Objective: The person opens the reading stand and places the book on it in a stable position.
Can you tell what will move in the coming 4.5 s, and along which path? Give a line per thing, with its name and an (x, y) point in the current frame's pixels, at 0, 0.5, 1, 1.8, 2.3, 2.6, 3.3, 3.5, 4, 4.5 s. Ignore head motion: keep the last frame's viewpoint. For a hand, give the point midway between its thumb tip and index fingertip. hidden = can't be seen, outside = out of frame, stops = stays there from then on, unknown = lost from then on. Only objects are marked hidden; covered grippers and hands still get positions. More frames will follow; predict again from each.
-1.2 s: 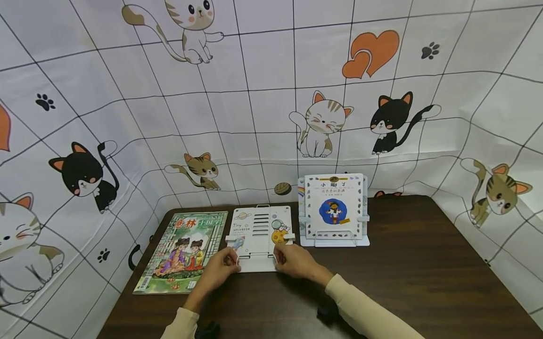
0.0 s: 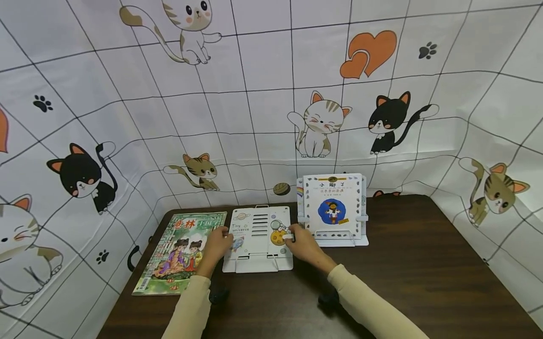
white reading stand with space cartoons: (259, 235) (259, 234) (257, 229) (255, 227) (250, 228) (247, 228) (243, 234) (243, 234) (243, 228) (242, 229)
left hand: (227, 230) (225, 228) (225, 225) (223, 222) (222, 212) (223, 205) (229, 196) (229, 198) (238, 219) (235, 220)
right hand: (284, 234) (282, 232) (287, 225) (283, 228) (272, 236) (261, 240) (241, 249) (241, 249) (240, 244) (255, 236)

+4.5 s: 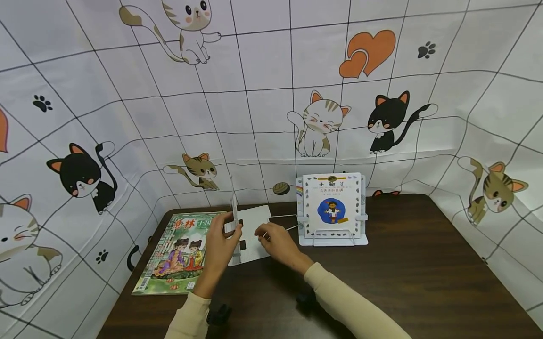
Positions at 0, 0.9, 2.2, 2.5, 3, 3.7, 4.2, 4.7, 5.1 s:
white reading stand with space cartoons: (242, 229) (238, 226) (254, 222) (254, 222) (254, 223) (256, 229) stops
left hand: (235, 219) (218, 215) (225, 211) (225, 210) (225, 212) (228, 221) (228, 222) (224, 226) (224, 226)
right hand: (255, 236) (275, 239) (252, 253) (266, 247) (268, 239) (267, 235) (269, 231) (288, 195) (281, 198)

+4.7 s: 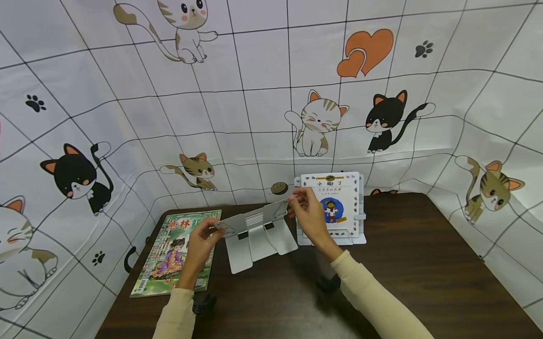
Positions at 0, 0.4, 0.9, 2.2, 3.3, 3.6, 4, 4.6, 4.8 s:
left hand: (222, 226) (222, 227) (223, 236) (238, 217) (252, 196) (251, 196) (243, 197) (225, 201) (223, 203)
right hand: (287, 195) (279, 198) (268, 192) (270, 205) (259, 248) (258, 249) (262, 245) (277, 220) (280, 210)

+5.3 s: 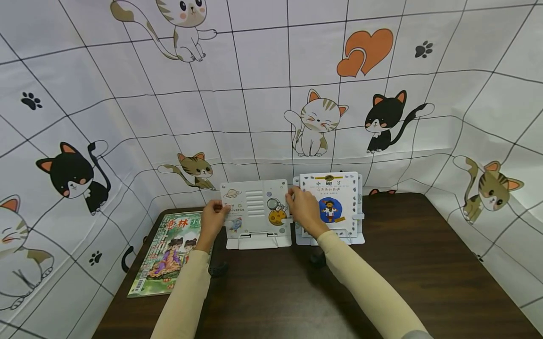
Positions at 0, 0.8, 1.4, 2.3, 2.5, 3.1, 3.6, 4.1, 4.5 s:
left hand: (224, 205) (225, 205) (214, 214) (162, 250) (156, 254) (155, 256) (153, 253) (151, 251) (145, 249)
right hand: (283, 195) (284, 196) (282, 202) (231, 258) (225, 259) (223, 255) (224, 254) (218, 252) (211, 247)

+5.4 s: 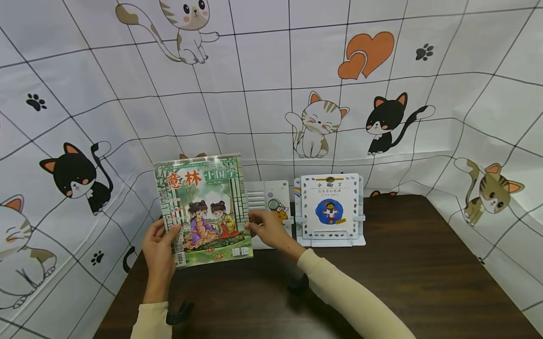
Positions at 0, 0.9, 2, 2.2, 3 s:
green illustrated magazine: (205, 212) (238, 179) (249, 183) (249, 185) (253, 198)
left hand: (173, 219) (208, 190) (222, 191) (222, 195) (222, 203)
right hand: (242, 221) (273, 190) (281, 194) (282, 197) (283, 205)

